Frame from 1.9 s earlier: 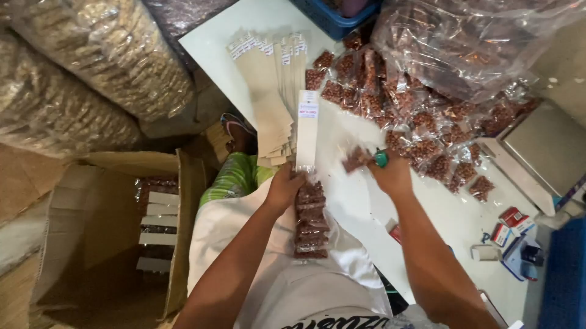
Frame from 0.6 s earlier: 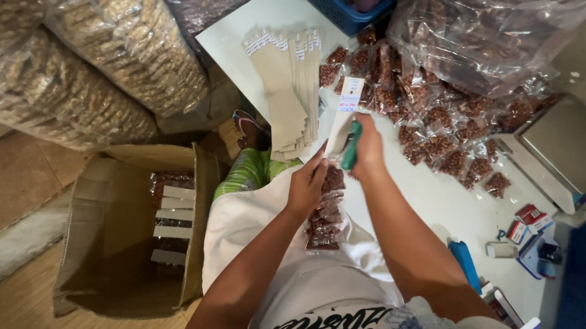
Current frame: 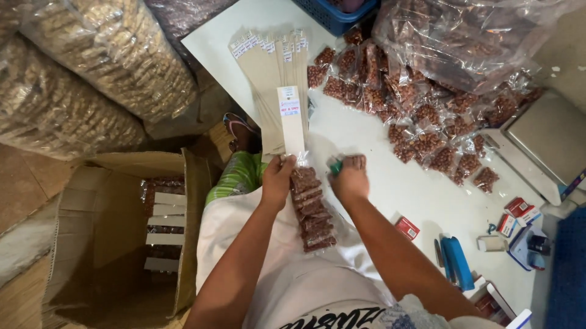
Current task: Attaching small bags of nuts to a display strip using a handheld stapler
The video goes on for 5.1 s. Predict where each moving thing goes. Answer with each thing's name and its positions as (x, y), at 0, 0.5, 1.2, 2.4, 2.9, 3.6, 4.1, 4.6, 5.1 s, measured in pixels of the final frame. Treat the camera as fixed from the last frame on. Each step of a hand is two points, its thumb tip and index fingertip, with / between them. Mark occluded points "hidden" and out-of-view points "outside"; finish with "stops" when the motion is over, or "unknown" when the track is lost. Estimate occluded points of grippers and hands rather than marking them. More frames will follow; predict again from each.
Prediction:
green handheld stapler: (336, 167) (355, 146) (340, 133) (356, 133) (343, 131) (386, 167) (393, 157) (368, 138) (357, 121)
cardboard display strip with nut bags: (300, 169) (319, 162) (326, 164) (320, 160) (326, 168) (309, 162) (309, 163) (314, 165) (319, 164)
small bag of nuts: (354, 163) (323, 178) (327, 170) hidden hidden hidden hidden hidden hidden
small bag of nuts: hidden hidden hidden (325, 157) (328, 164) (312, 154) (311, 153) hidden hidden
small bag of nuts: hidden hidden hidden hidden hidden (390, 150) (364, 161) (332, 168) (323, 150)
left hand: (293, 158)/(292, 161) (309, 151)/(313, 146) (315, 154)/(319, 137) (321, 136)/(319, 133) (323, 149)/(325, 133) (304, 138)/(300, 143) (303, 134)/(303, 137) (317, 135)/(315, 127) (316, 132)/(317, 126)
right hand: (331, 181)/(347, 166) (336, 158)/(336, 150) (354, 94)/(343, 110) (331, 137)/(339, 134) (365, 89)/(350, 98) (383, 170)/(381, 155) (383, 169)/(388, 167) (354, 154)/(349, 134) (332, 129)/(338, 121)

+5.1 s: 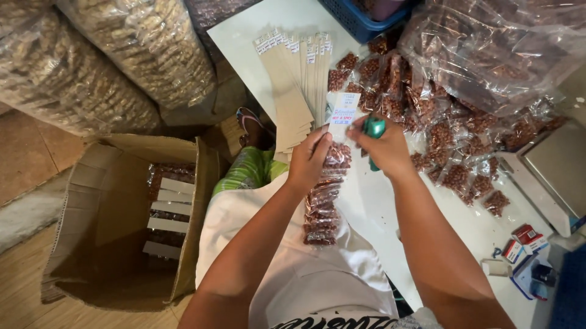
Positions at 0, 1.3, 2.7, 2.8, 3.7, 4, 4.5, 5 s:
green handheld stapler: (374, 131) (443, 185) (414, 179) (428, 179) (304, 153) (304, 146) (306, 151) (303, 163)
cardboard display strip with nut bags: (331, 169) (148, 196) hidden hidden hidden hidden hidden hidden
left hand: (332, 137)/(333, 131) (151, 185)/(149, 181) (295, 116)/(280, 109) (302, 114)/(288, 106) (280, 162)/(290, 160) (280, 155)/(289, 152) (281, 159)/(290, 156) (280, 170)/(289, 168)
right hand: (348, 136)/(355, 128) (414, 179)/(426, 182) (413, 192)/(409, 162) (411, 188)/(419, 161) (337, 115)/(339, 108) (328, 114)/(330, 102) (340, 115)/(340, 111) (342, 122)/(341, 108)

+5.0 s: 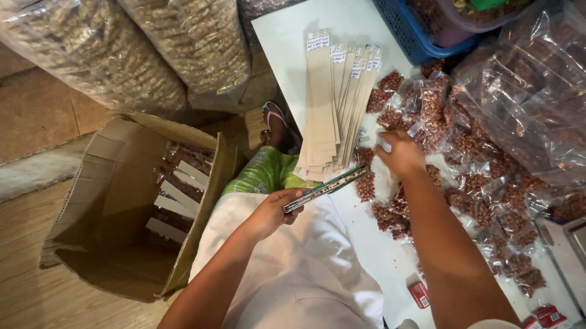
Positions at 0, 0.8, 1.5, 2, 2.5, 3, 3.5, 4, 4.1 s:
green handheld stapler: (326, 189) (316, 195) (327, 224) (370, 222) (426, 207) (457, 215) (409, 217) (420, 218) (428, 213)
cardboard display strip with label: (321, 93) (321, 93) (321, 93) (321, 93) (321, 99) (339, 100) (390, 131) (398, 129) (398, 128)
small bag of nuts: hidden hidden hidden hidden hidden (427, 208) (361, 228) (374, 234) (375, 232)
left hand: (300, 191)/(310, 190) (308, 189)/(316, 190) (326, 212)/(333, 211) (349, 181)/(338, 170) (323, 134)/(311, 132) (321, 153)/(320, 143) (357, 195)/(363, 201) (370, 210)/(371, 201) (371, 213)/(371, 201)
right hand: (376, 149)/(378, 134) (342, 196)/(341, 178) (336, 225)/(342, 197) (364, 203)/(359, 203) (407, 209)/(425, 209) (433, 215)/(446, 209) (376, 217)/(389, 219) (386, 223)/(397, 217) (388, 221)/(400, 214)

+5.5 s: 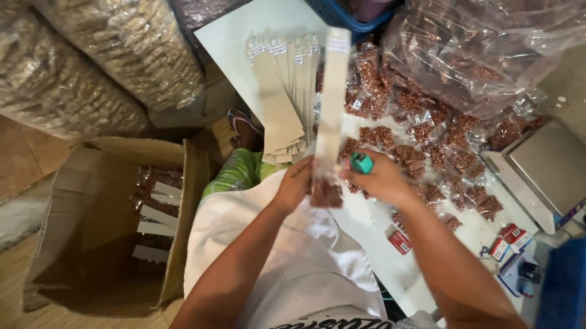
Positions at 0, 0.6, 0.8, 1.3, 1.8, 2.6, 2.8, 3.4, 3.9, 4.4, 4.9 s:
green handheld stapler: (362, 164) (372, 145) (351, 144) (378, 158) (364, 164) (354, 159) (382, 147) (352, 169) (366, 154) (371, 166) (411, 183)
cardboard display strip with label: (331, 111) (345, 80) (358, 82) (305, 111) (341, 111) (404, 113) (329, 126) (315, 134) (334, 119) (348, 137) (315, 157)
small bag of nuts: (326, 194) (329, 176) (334, 176) (309, 192) hidden hidden hidden hidden hidden hidden hidden
small bag of nuts: hidden hidden hidden (359, 165) (328, 188) (321, 200) (320, 203) hidden hidden hidden hidden
small bag of nuts: hidden hidden hidden hidden hidden hidden (362, 162) (322, 193) (328, 185) (339, 207) (315, 200)
left hand: (315, 159)/(322, 159) (323, 161)/(325, 143) (327, 162)/(330, 142) (301, 166)/(299, 175) (316, 162)/(325, 164) (331, 177)/(335, 156) (311, 183)/(307, 178) (309, 170)/(310, 165) (319, 173)/(321, 158) (328, 189)/(328, 176) (312, 182)/(309, 181)
right hand: (347, 177)/(350, 162) (359, 122)/(362, 134) (374, 112)/(357, 127) (361, 162)/(370, 164) (344, 178)/(349, 167) (378, 132)/(357, 142) (360, 162)/(373, 156) (335, 180)/(339, 174) (365, 133)/(361, 140) (370, 142)/(369, 153) (396, 195)/(400, 193)

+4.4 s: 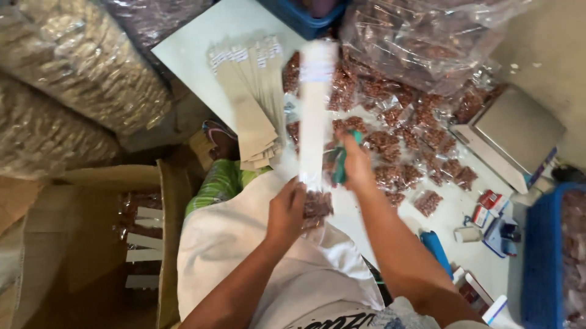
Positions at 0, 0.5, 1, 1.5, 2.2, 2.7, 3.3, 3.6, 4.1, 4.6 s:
green handheld stapler: (343, 157) (386, 168) (335, 160) (319, 157) (388, 163) (327, 164) (320, 156) (401, 160) (344, 165) (345, 149)
cardboard display strip with label: (313, 133) (288, 157) (300, 143) (317, 137) (294, 161) (299, 160) (316, 153) (296, 181) (304, 165) (305, 166)
small bag of nuts: (318, 203) (296, 200) hidden hidden hidden hidden hidden hidden hidden hidden
small bag of nuts: hidden (358, 173) (308, 189) (310, 192) (301, 194) hidden hidden hidden hidden hidden
small bag of nuts: hidden hidden hidden hidden (359, 166) (306, 190) (313, 193) (302, 191) hidden hidden
left hand: (304, 187)/(303, 174) (290, 182)/(287, 181) (297, 179)/(301, 174) (301, 185)/(301, 159) (291, 173)/(289, 175) (294, 179)/(296, 171) (304, 185)/(300, 163) (289, 177)/(286, 174) (295, 170)/(297, 166) (296, 170)/(299, 158)
right hand: (338, 134)/(340, 145) (374, 181)/(377, 179) (316, 170)/(320, 166) (325, 127)/(318, 137) (367, 176)/(378, 169) (308, 176)/(315, 170) (331, 128)/(324, 140) (395, 172)/(402, 159) (329, 178)/(330, 172) (334, 133)/(341, 137)

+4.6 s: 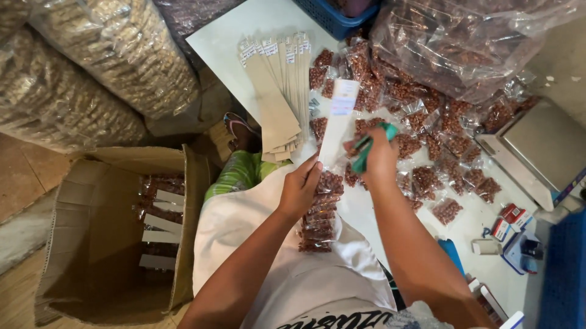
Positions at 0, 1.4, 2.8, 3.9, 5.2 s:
green handheld stapler: (370, 149) (358, 150) (391, 165) (366, 133) (360, 138)
cardboard display strip with label: (328, 163) (328, 167) (314, 172) (324, 173) (313, 170)
small bag of nuts: hidden (332, 176) (317, 174) hidden hidden
small bag of nuts: hidden hidden (373, 161) (330, 165) hidden
left hand: (320, 165)/(323, 154) (322, 158)/(326, 155) (314, 148)/(313, 155) (318, 151)/(322, 138) (307, 135)/(308, 130)
right hand: (360, 132)/(366, 136) (334, 162)/(345, 153) (372, 173)/(390, 172) (374, 103)/(363, 115) (342, 144)/(346, 140)

